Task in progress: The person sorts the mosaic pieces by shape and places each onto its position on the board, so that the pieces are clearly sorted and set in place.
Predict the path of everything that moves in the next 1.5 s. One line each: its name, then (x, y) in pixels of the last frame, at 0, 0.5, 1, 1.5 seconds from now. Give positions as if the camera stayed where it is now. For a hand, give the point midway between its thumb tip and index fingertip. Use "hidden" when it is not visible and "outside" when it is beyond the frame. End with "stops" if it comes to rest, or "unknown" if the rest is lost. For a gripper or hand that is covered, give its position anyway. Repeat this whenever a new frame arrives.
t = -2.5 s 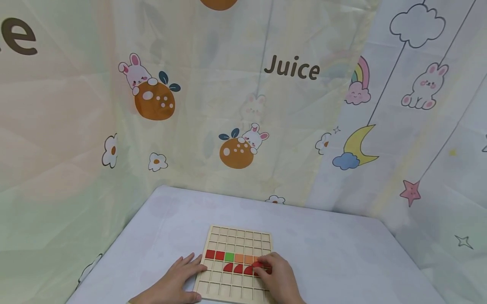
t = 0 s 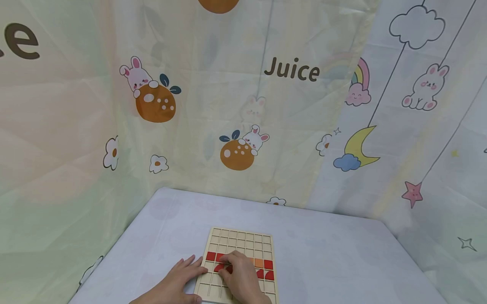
right hand: (219, 268) (220, 267) (232, 265) (260, 258)

